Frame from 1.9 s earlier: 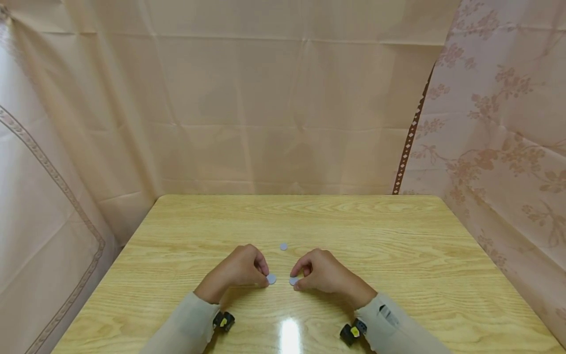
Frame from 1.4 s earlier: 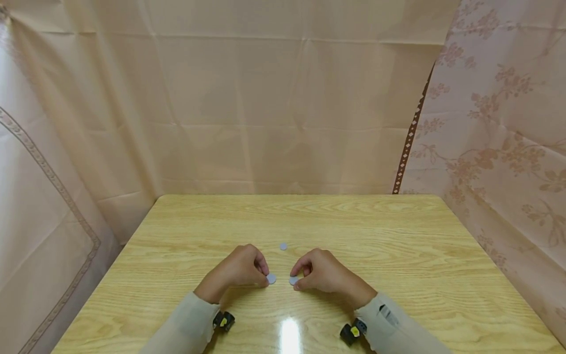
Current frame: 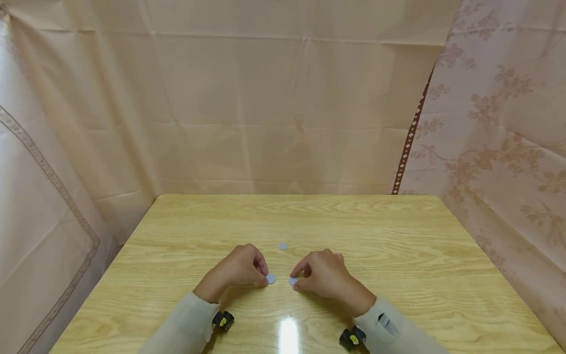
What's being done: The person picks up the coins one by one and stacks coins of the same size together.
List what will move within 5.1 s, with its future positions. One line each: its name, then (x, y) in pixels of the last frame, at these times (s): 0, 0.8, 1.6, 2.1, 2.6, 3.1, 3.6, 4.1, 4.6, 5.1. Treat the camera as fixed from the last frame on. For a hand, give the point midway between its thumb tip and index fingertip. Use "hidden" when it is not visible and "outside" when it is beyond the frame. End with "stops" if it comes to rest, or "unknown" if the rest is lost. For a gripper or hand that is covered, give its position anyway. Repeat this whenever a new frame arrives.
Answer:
left hand: (267, 281) (268, 278) (279, 248) (283, 247) (284, 249) (283, 249) (285, 248) (286, 246) (286, 243) (284, 252)

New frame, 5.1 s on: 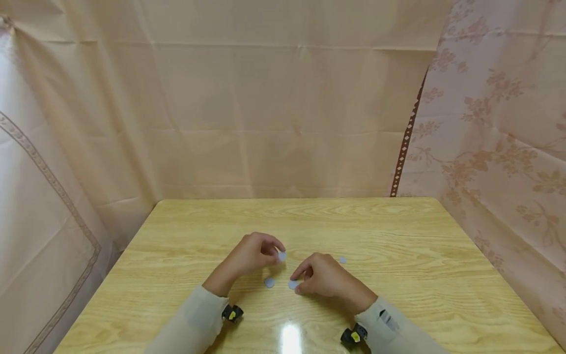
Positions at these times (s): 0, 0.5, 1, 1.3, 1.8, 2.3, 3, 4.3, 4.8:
medium silver coin: (281, 256) (287, 266) (291, 274) (291, 279) stops
left hand: (283, 256) (287, 266) (292, 275) (292, 282) stops

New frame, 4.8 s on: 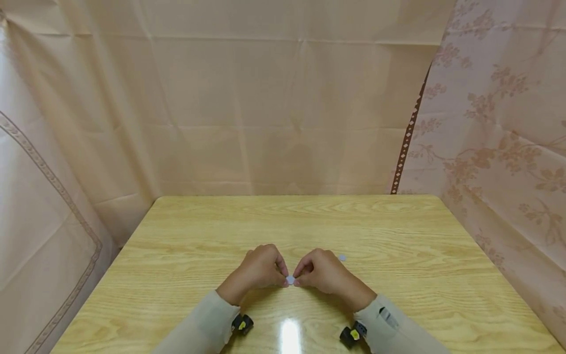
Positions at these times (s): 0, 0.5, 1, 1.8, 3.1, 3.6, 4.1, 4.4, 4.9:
left hand: (288, 282) (288, 282) (288, 283) (287, 283) (287, 283) (287, 284) (287, 283) (287, 281) (282, 269)
right hand: (296, 281) (296, 282) (303, 278) (331, 248) (332, 262) (330, 263) (329, 263) stops

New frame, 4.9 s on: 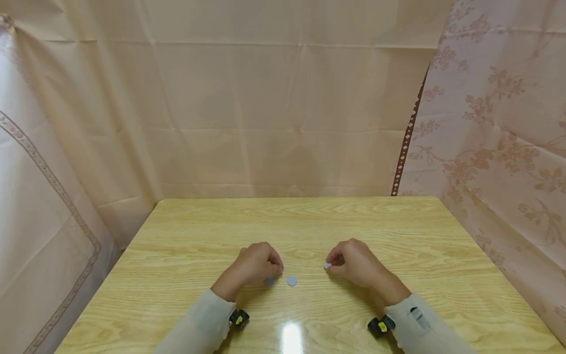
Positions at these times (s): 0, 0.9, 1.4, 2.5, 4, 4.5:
small silver coin: (328, 265) (315, 280) stops
left hand: (283, 271) (276, 269) (285, 274) (294, 284) (319, 283) (317, 285)
right hand: (327, 267) (316, 283) (315, 282) (315, 283) (332, 260) (344, 254)

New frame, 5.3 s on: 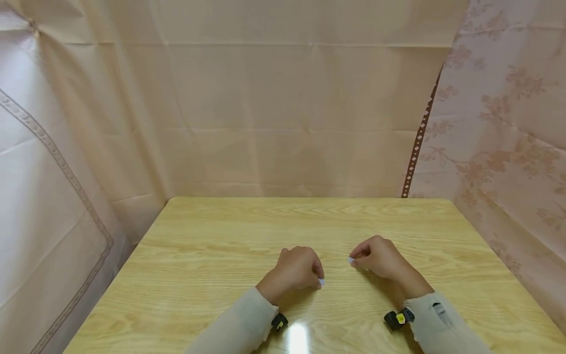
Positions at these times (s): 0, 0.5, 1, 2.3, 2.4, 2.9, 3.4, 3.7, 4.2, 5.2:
small silver coin: (351, 260) (350, 259) (348, 261) (326, 279) (325, 279) stops
right hand: (351, 261) (351, 261) (348, 261) (329, 277) (328, 277) (326, 278) stops

